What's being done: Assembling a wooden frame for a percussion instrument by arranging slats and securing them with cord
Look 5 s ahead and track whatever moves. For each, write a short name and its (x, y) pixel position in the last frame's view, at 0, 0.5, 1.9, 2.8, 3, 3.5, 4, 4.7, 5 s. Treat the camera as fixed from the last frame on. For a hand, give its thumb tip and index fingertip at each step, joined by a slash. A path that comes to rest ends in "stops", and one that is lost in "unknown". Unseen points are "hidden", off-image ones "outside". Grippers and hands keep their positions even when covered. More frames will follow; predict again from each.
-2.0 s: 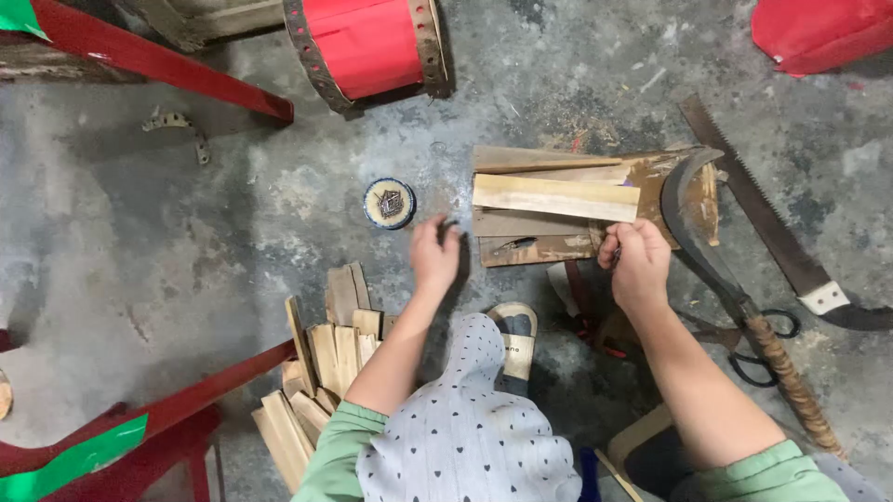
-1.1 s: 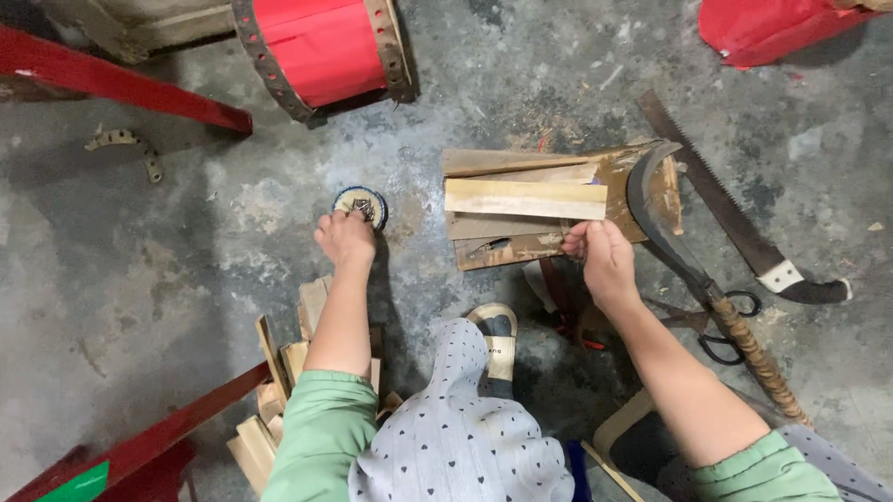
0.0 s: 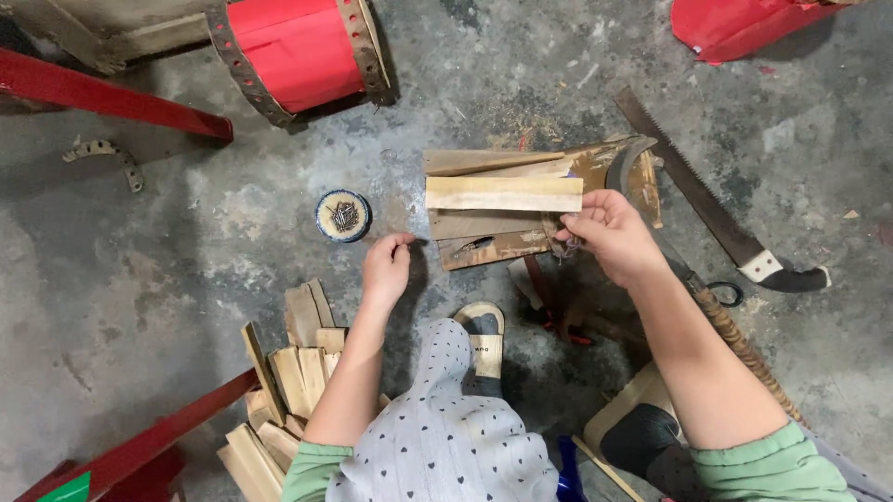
left hand: (402, 247)/(412, 238) (424, 235)/(423, 237) (400, 229)/(406, 229) (426, 229)/(429, 225) (366, 222)/(367, 216) (386, 226)/(384, 223) (449, 238)/(439, 201) (450, 160)/(427, 145) (445, 179)/(422, 161)
right hand: (566, 218)/(578, 201) (576, 152)/(575, 176) (556, 161)/(551, 173) (587, 181)/(576, 191) (587, 179)/(577, 193) (587, 177)/(577, 193) (588, 179)/(574, 196) (582, 193)/(568, 202) (585, 186)/(574, 199)

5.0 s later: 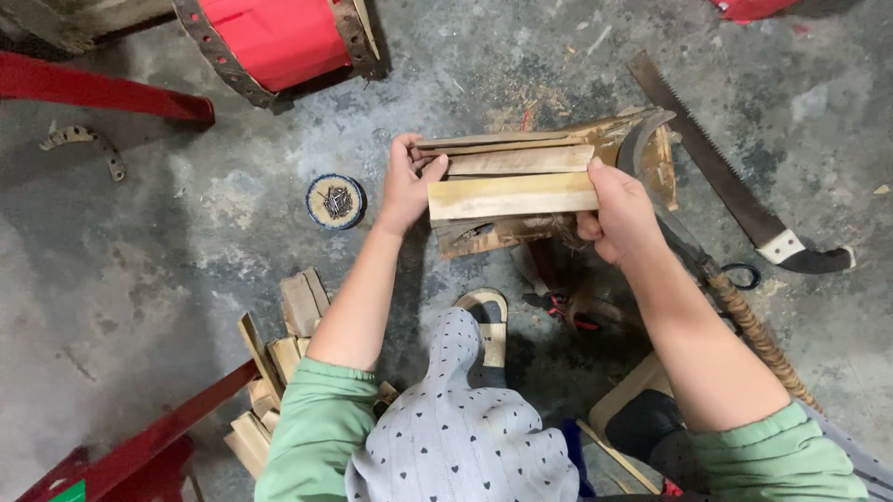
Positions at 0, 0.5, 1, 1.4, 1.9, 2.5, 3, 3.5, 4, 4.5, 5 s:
claw hammer: (592, 305) (592, 305) (592, 305) (592, 305) (592, 305) (592, 305) (599, 308) (627, 287) (613, 224) stops
left hand: (443, 156)/(419, 137) (438, 175)/(414, 158) (445, 194)/(428, 152) (442, 205)/(427, 150) (525, 251)/(545, 219) (529, 237)/(560, 207) (530, 232)/(550, 218) (529, 234)/(551, 222) (523, 228)/(547, 212) (499, 196)/(521, 187) (501, 194)/(530, 189)
right hand: (596, 163)/(583, 178) (597, 154)/(583, 172) (588, 149)/(573, 167) (584, 149)/(569, 165) (578, 148)/(564, 164) (584, 150)/(567, 167) (596, 331)/(611, 304) (620, 304)/(630, 273) (589, 232)/(590, 216) stops

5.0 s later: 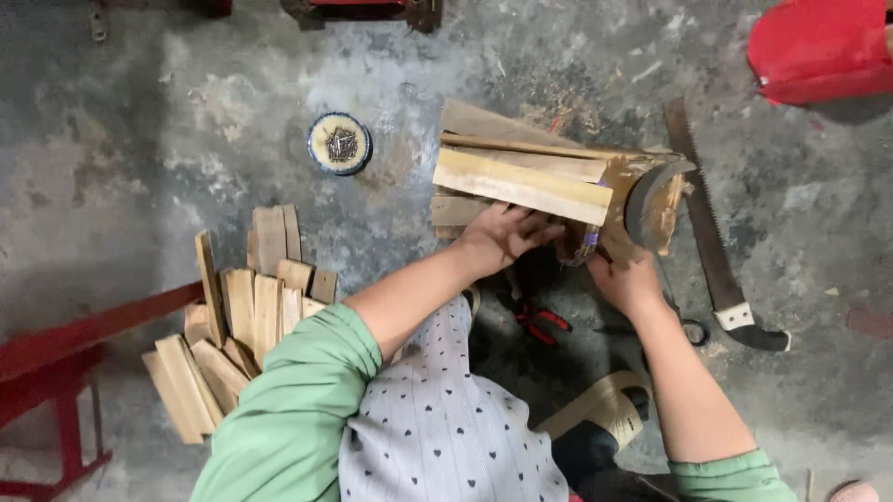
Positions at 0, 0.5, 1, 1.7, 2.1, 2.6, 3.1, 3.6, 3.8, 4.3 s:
claw hammer: (617, 247) (597, 311) (569, 325) (561, 326) stops
left hand: (510, 186)/(541, 190) (535, 237)/(561, 225) (538, 234)/(561, 224) (495, 218)/(507, 201) (444, 188)/(432, 172) (482, 126)/(446, 105) (464, 131)/(451, 116) (455, 135)/(445, 127) (448, 139)/(434, 128) (264, 274)/(269, 267)
right hand: (589, 244)/(594, 241) (584, 316)/(593, 303) (556, 322)/(567, 307) (562, 255)/(566, 253) (559, 256)/(568, 250) (570, 269)/(576, 246) (642, 164)/(617, 174) (626, 176)/(608, 180) (625, 179)/(605, 183) (622, 181)/(599, 194)

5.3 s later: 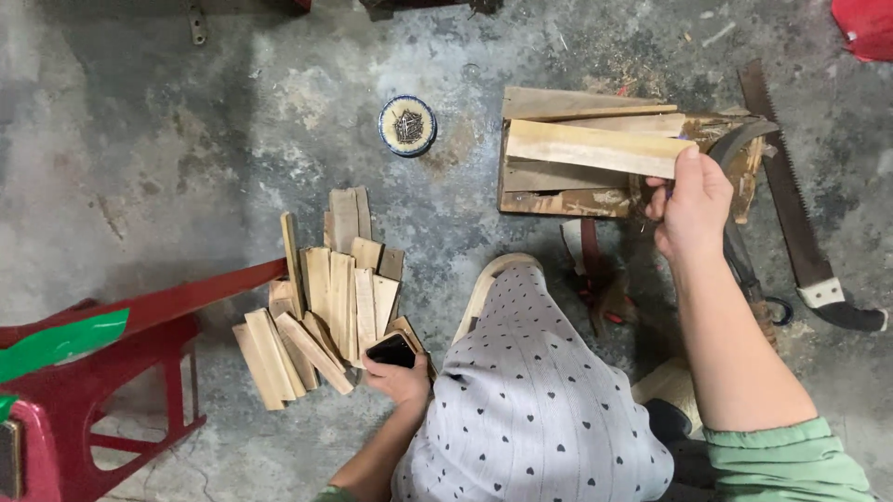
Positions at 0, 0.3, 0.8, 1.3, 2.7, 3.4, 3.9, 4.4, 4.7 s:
blue-rimmed dish of nails: (406, 125) (406, 125) (406, 125) (406, 125) (407, 124) (418, 140) stops
left hand: (422, 355)/(362, 357) (424, 357)/(364, 356) (432, 374)/(367, 369) (422, 413)/(408, 408) (392, 144)/(392, 151) (395, 160)/(391, 152) (409, 146)/(408, 148) stops
right hand: (693, 146)/(668, 158) (695, 146)/(671, 160) (700, 150)/(678, 164) (710, 151)/(691, 174) (710, 156)/(688, 174) (704, 157)/(681, 173) stops

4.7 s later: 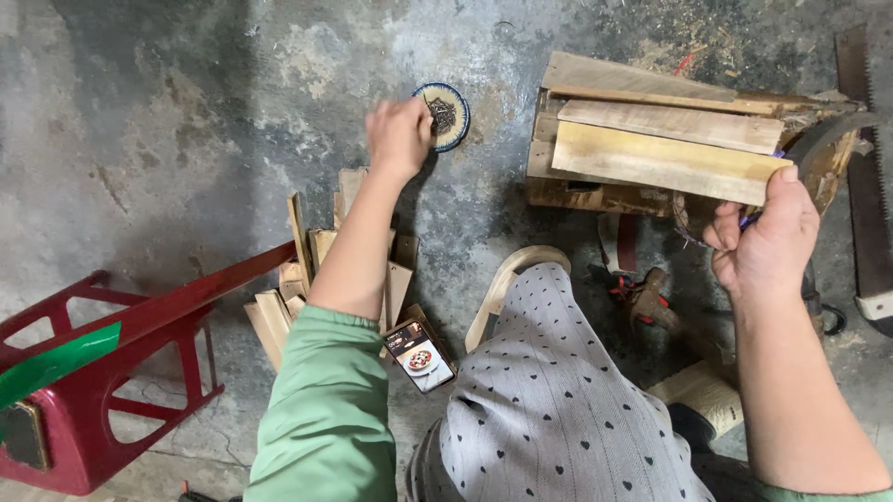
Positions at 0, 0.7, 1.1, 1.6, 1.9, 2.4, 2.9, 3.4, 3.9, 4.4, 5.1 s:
loose pale wooden slat: (350, 289) (350, 289) (350, 289) (350, 289) (350, 289) (350, 289) (351, 295) (509, 251) (616, 211) (626, 196) (632, 201)
left hand: (422, 125)/(423, 130) (421, 124)/(421, 111) (431, 134)/(448, 126) (443, 130)/(443, 114) (434, 168)/(427, 152) (320, 250)/(325, 257) (367, 273)/(346, 270) (520, 259)/(514, 223) (630, 216)/(636, 204) (635, 218)/(652, 192) (651, 198)/(652, 199)
right hand: (788, 167)/(753, 182) (800, 159)/(766, 180) (811, 163)/(764, 172) (794, 166)/(760, 168) (775, 175)/(758, 169) (770, 180)/(743, 179) (775, 181)/(745, 180) (775, 171)/(766, 192) (796, 156)/(783, 171) (788, 184)/(768, 192) (767, 207)/(748, 197)

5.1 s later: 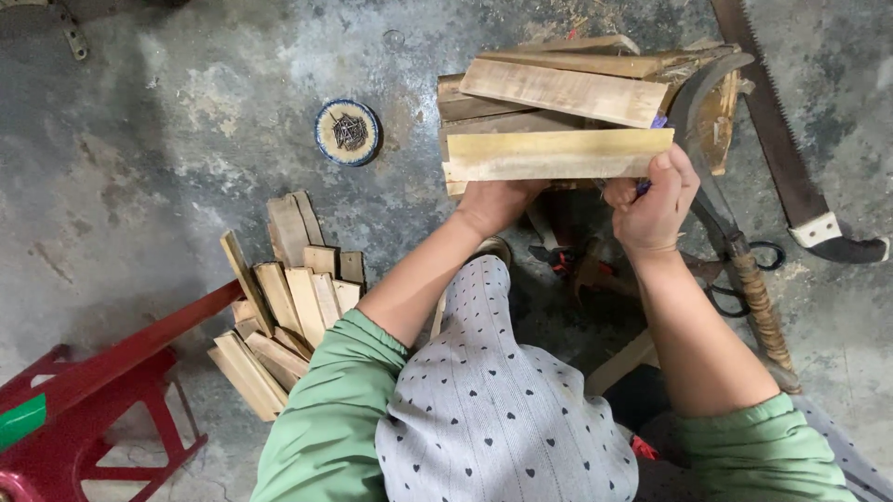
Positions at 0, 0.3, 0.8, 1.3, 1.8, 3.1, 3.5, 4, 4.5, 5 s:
wooden slat frame bound with cord: (555, 119) (557, 121) (562, 120) (559, 124) (558, 127) (571, 131) (567, 140) (557, 153) (551, 173) (556, 168)
loose pale wooden slat: (513, 179) (513, 181) (508, 184) hidden hidden (509, 163) (526, 165) (519, 166) (506, 164) (510, 166)
left hand: (555, 171)/(557, 172) (568, 169)/(569, 169) (578, 164)/(577, 161) (565, 165)/(574, 174) (564, 169)/(565, 171) (583, 164)/(563, 161) (574, 166)/(556, 135) (576, 178)/(570, 162) (577, 160)/(568, 143) (576, 172)/(565, 162)
right hand: (658, 159)/(639, 153) (659, 161)/(638, 154) (663, 164)/(640, 159) (661, 165)/(641, 155) (657, 168)/(634, 156) (668, 150)/(643, 171) (666, 157)/(649, 183) (661, 162)/(643, 178) (646, 163)/(653, 184) (654, 156)/(645, 177)

